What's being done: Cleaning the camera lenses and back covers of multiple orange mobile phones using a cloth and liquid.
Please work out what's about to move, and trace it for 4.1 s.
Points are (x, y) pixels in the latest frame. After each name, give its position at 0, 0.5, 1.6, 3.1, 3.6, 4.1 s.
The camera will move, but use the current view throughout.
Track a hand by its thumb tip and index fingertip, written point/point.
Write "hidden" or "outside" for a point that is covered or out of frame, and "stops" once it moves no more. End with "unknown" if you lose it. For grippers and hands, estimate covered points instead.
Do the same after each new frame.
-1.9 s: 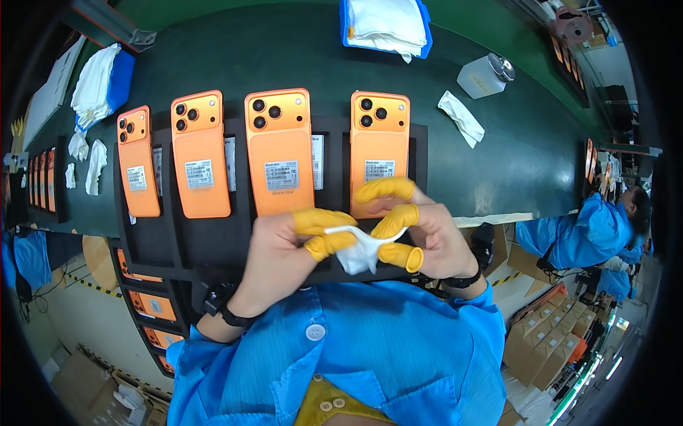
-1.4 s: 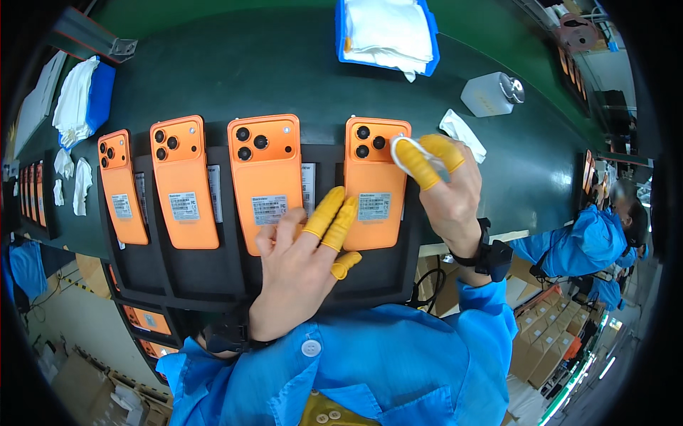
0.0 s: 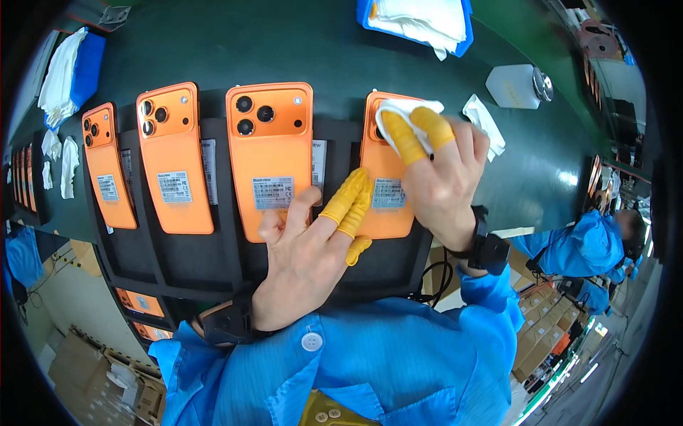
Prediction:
white cleaning cloth: (406, 115) (402, 125) (412, 139) (412, 128) stops
right hand: (405, 159)/(401, 124) (399, 164)/(396, 131) (403, 171)/(404, 139) (404, 172)/(408, 157) (406, 176)/(409, 159) (407, 172)/(406, 145)

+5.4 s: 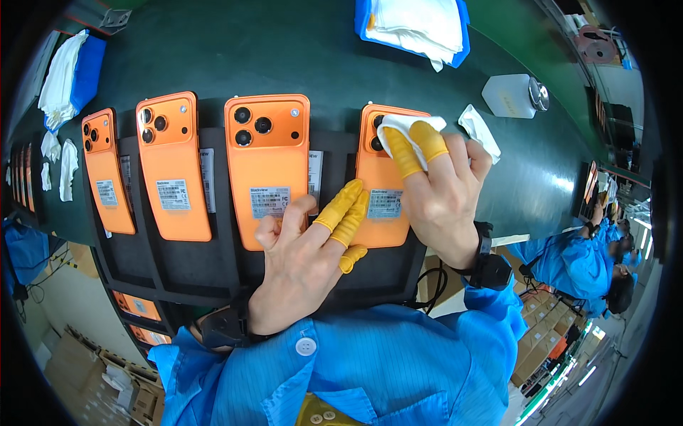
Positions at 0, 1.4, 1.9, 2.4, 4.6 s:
right hand: (403, 177)/(403, 148) (400, 175)/(395, 146) (409, 158)/(405, 135) (397, 175)/(394, 151) (409, 164)/(408, 143)

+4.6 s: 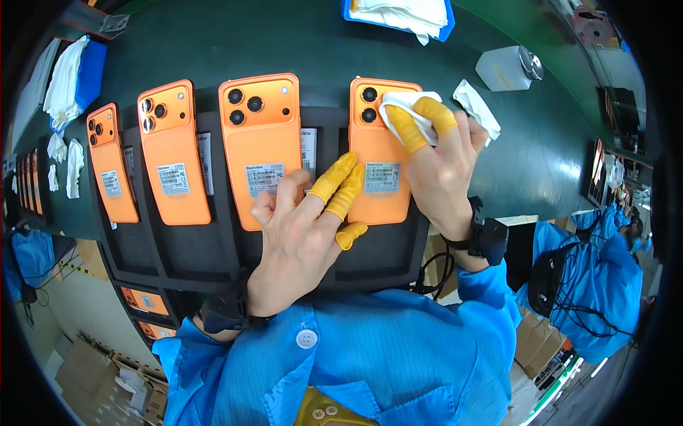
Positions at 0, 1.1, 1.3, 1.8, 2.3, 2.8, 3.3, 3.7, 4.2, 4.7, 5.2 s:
white cleaning cloth: (409, 109) (414, 127) (408, 112) (412, 129) (409, 111) (396, 112) (441, 119) stops
right hand: (405, 143)/(402, 121) (409, 156)/(406, 133) (407, 148)/(402, 122) (408, 158)/(404, 132) (405, 153)/(403, 123) (399, 151)/(393, 119) (435, 141)/(432, 117) (432, 141)/(428, 116) (439, 147)/(430, 118) stops

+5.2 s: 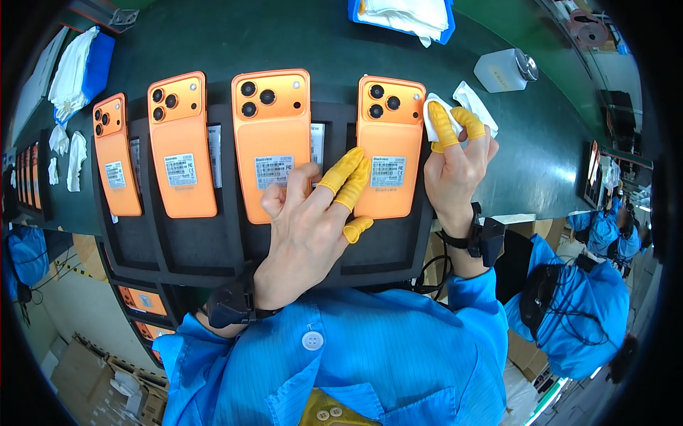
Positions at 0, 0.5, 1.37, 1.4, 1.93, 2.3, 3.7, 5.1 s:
white cleaning cloth: (441, 115) (404, 97) (403, 89) (405, 84) (376, 82) (374, 75) (375, 72) (388, 111)
left hand: (356, 226)/(348, 180) (357, 227)/(349, 183) (348, 217)/(353, 162) (341, 214)/(345, 159) (314, 197)/(314, 141) (311, 197)/(310, 143) (316, 201)/(318, 148) (352, 222)/(351, 169)
right hand: (443, 141)/(432, 111) (408, 122)/(398, 100) (389, 141)/(392, 133) (384, 137)/(388, 132) (351, 118)/(359, 119) (347, 116)/(357, 119) (340, 118)/(348, 116) (387, 155)/(380, 126)

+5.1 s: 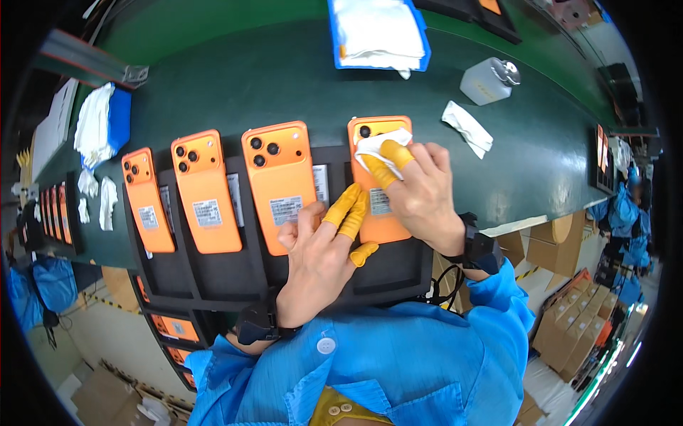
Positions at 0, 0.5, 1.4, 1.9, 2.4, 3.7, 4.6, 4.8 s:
white cleaning cloth: (381, 148) (392, 155) (387, 153) (388, 155) (412, 159) (329, 140) (328, 137) (339, 148)
left hand: (362, 251)/(355, 205) (367, 250)/(358, 213) (365, 249)/(356, 216) (365, 254)/(356, 208) (365, 261)/(356, 223) (318, 259)/(300, 231) (317, 261)/(301, 235) (322, 260)/(305, 233)
right hand: (385, 189)/(376, 164) (399, 191)/(390, 169) (393, 190)/(384, 165) (391, 191)/(383, 165) (408, 183)/(397, 160) (342, 169)/(331, 153) (343, 169)/(329, 151) (348, 180)/(335, 161)

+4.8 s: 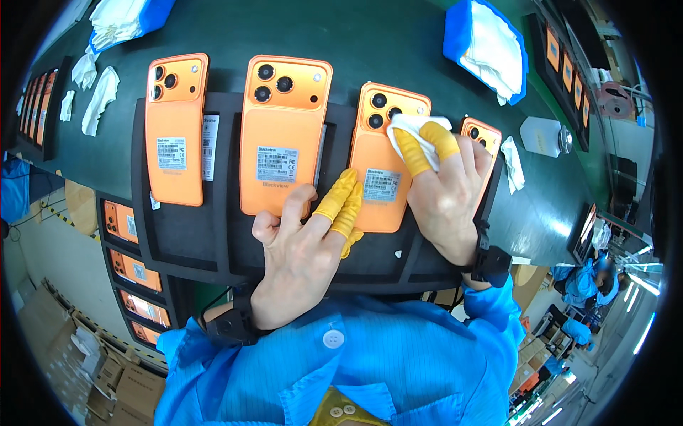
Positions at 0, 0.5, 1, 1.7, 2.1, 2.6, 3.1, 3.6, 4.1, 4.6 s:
white cleaning cloth: (416, 133) (413, 128) (409, 119) (418, 121) (413, 141) (399, 109) (407, 112) (401, 103) (413, 117) (402, 102)
right hand: (410, 167)/(410, 144) (413, 161)/(410, 142) (410, 155)/(405, 133) (416, 148)/(412, 124) (409, 163)/(406, 144) (401, 145)/(392, 119) (406, 141)/(402, 120) (405, 129)/(399, 111) (415, 140)/(406, 117) (407, 131)/(402, 112)

